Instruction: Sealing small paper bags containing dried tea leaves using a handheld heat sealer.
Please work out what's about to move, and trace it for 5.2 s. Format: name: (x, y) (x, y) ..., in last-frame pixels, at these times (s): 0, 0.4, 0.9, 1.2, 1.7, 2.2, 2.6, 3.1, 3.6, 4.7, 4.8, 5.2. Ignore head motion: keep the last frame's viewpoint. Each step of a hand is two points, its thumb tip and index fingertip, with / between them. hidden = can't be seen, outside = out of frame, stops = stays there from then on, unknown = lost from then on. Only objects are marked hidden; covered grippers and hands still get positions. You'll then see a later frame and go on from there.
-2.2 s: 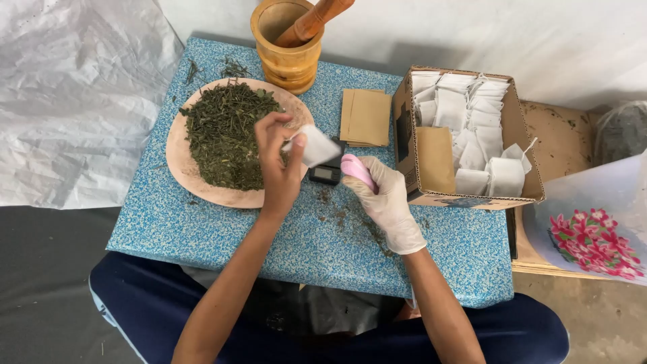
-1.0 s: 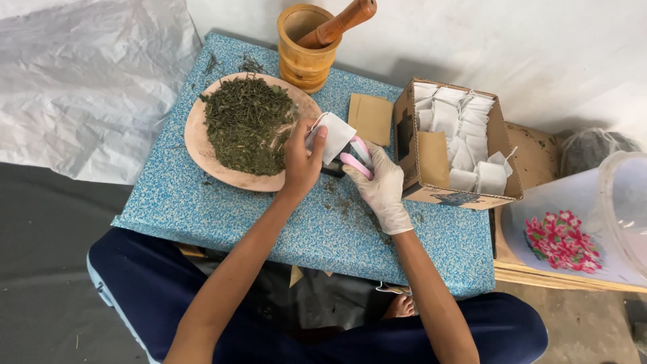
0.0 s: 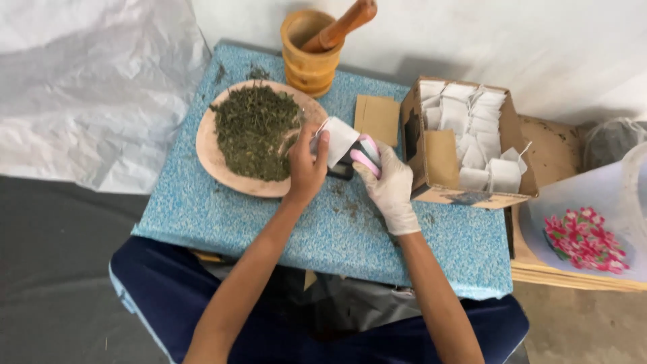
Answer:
white paper tea bag with string: (340, 140) (334, 137) (337, 137) (337, 135) (341, 132) (347, 132) (353, 130) (357, 146) (356, 146) stops
pink handheld heat sealer: (367, 157) (372, 153) (372, 154) (369, 149) (367, 148) (369, 151) (370, 149) (377, 145) (366, 141) (368, 147) stops
left hand: (324, 132)/(326, 136) (320, 127)/(321, 132) (325, 126)/(325, 130) (326, 125)/(325, 131) (329, 122)/(330, 130) (334, 123)/(335, 130) (342, 123)/(345, 126) (349, 130)/(353, 135) (349, 128)/(356, 137) (355, 131)/(356, 139) (356, 131)/(354, 141) (354, 132)/(348, 144)
right hand: (348, 165)/(369, 142) (354, 161)/(372, 139) (355, 162)/(375, 142) (353, 156)/(373, 138) (350, 156)/(370, 135) (350, 161)/(374, 135) (353, 158)/(374, 137) (363, 150)/(374, 134) (351, 145)/(363, 141) stops

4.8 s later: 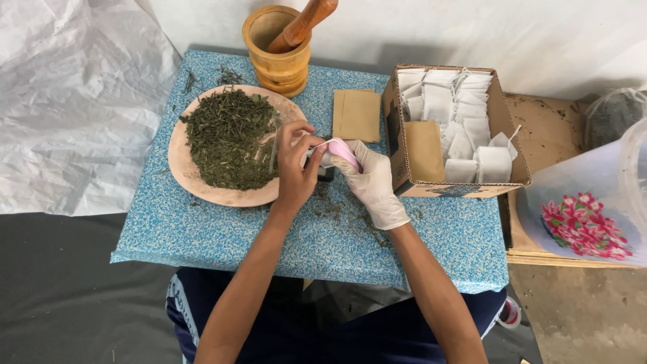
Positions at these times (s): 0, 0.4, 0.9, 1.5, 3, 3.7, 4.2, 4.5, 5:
white paper tea bag with string: (325, 156) (322, 157) (320, 158) (320, 152) (316, 150) (313, 147) (306, 147) (322, 154) (323, 154)
pink handheld heat sealer: (344, 154) (342, 155) (341, 156) (341, 158) (341, 164) (341, 166) (361, 151) (370, 144) (355, 151)
left hand: (325, 140)/(325, 149) (323, 141)/(319, 154) (322, 142)/(317, 154) (316, 139)/(312, 151) (308, 134)/(304, 147) (305, 132)/(301, 144) (290, 134)/(297, 141) (311, 139)/(309, 139) (314, 141)/(312, 141)
right hand: (324, 157)/(335, 153) (324, 157)/(333, 157) (324, 158)/(333, 159) (325, 161)/(333, 161) (325, 168)/(331, 168) (325, 171)/(331, 170) (350, 152)/(351, 154) (369, 144)/(358, 147) (334, 165)/(349, 144)

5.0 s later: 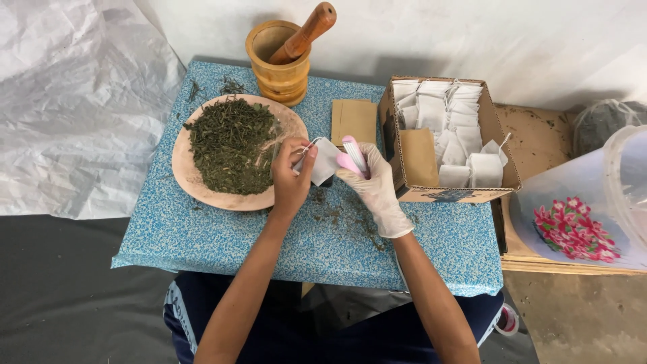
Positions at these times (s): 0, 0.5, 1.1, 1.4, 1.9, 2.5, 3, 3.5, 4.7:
pink handheld heat sealer: (353, 158) (352, 157) (356, 156) (345, 162) (343, 164) stops
left hand: (314, 148)/(311, 148) (316, 148)/(310, 144) (307, 147)/(313, 150) (317, 152)/(320, 155) (324, 156)/(327, 157) (325, 157)/(326, 160) (325, 155)/(321, 163) (322, 154)/(319, 164) (318, 151)/(315, 161)
right hand: (333, 171)/(347, 151) (329, 172)/(348, 151) (337, 164)/(353, 147) (326, 174)/(341, 149) (322, 174)/(336, 157) (324, 174)/(336, 164) (325, 171)/(332, 167) (325, 173)/(333, 171) (325, 175)/(333, 173)

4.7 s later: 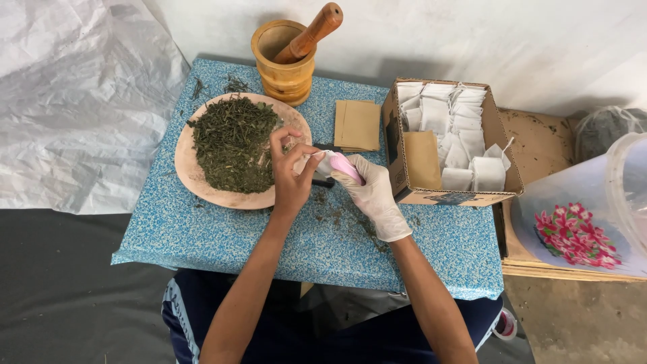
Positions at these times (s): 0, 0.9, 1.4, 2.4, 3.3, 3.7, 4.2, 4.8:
left hand: (322, 149)/(319, 159) (325, 150)/(319, 158) (323, 149)/(315, 157) (318, 146)/(309, 156) (315, 144)/(306, 153) (314, 143)/(306, 153) (314, 141)/(311, 150) (298, 141)/(302, 143)
right hand: (328, 173)/(337, 171) (324, 173)/(333, 172) (324, 175)/(333, 175) (322, 179)/(330, 176) (320, 180)/(329, 178) (321, 181)/(329, 178) (322, 179)/(330, 175) (330, 170)/(342, 156)

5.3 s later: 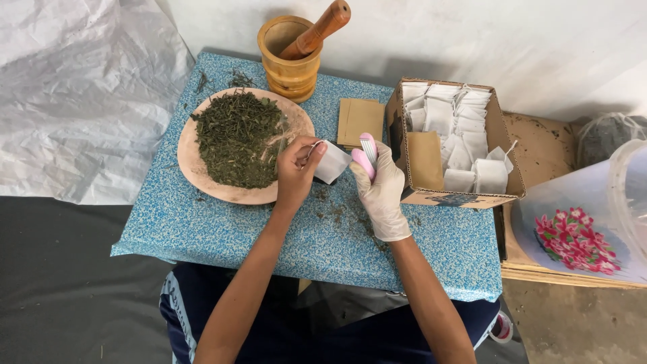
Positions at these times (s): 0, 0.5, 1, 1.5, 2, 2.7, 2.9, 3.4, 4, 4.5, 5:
pink handheld heat sealer: (366, 157) (360, 155) (364, 152) (369, 147) (350, 162) stops
left hand: (324, 144)/(326, 145) (326, 146)/(327, 146) (331, 150)/(333, 151) (326, 144)/(329, 147) (332, 147)/(335, 150) (335, 149)/(336, 154) (334, 149)/(334, 156) (336, 148)/(332, 155) (334, 145)/(328, 154) (332, 145)/(327, 154) (328, 144)/(323, 154)
right hand: (346, 160)/(366, 143) (358, 162)/(347, 161) (359, 155)/(352, 156) (361, 148)/(358, 145) (332, 168)/(343, 156) (332, 167)/(342, 161) (333, 166)/(342, 160) (334, 165)/(340, 161) (335, 166)/(341, 165) stops

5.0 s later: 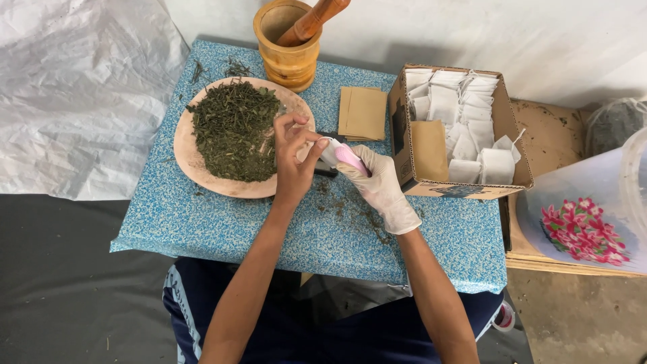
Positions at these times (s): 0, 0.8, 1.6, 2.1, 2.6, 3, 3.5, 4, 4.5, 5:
white paper tea bag with string: (330, 153) (326, 150) (323, 149) (322, 147) (315, 138) (319, 143) (336, 156) (335, 159) stops
left hand: (327, 137)/(322, 148) (321, 133)/(315, 144) (314, 130)/(308, 141) (312, 130)/(306, 139) (299, 127)/(297, 137) (304, 130)/(309, 139) (329, 140)/(329, 144) (335, 144)/(338, 145) (338, 146)/(339, 143) (338, 147)/(330, 154)
right hand: (335, 162)/(340, 161) (334, 166)/(341, 168) (334, 170)/(341, 169) (334, 170)/(341, 169) (336, 164)/(342, 162) (338, 158)/(347, 146) (332, 162)/(343, 150) (336, 160)/(343, 152) (338, 158)/(343, 154) (334, 159)/(339, 159)

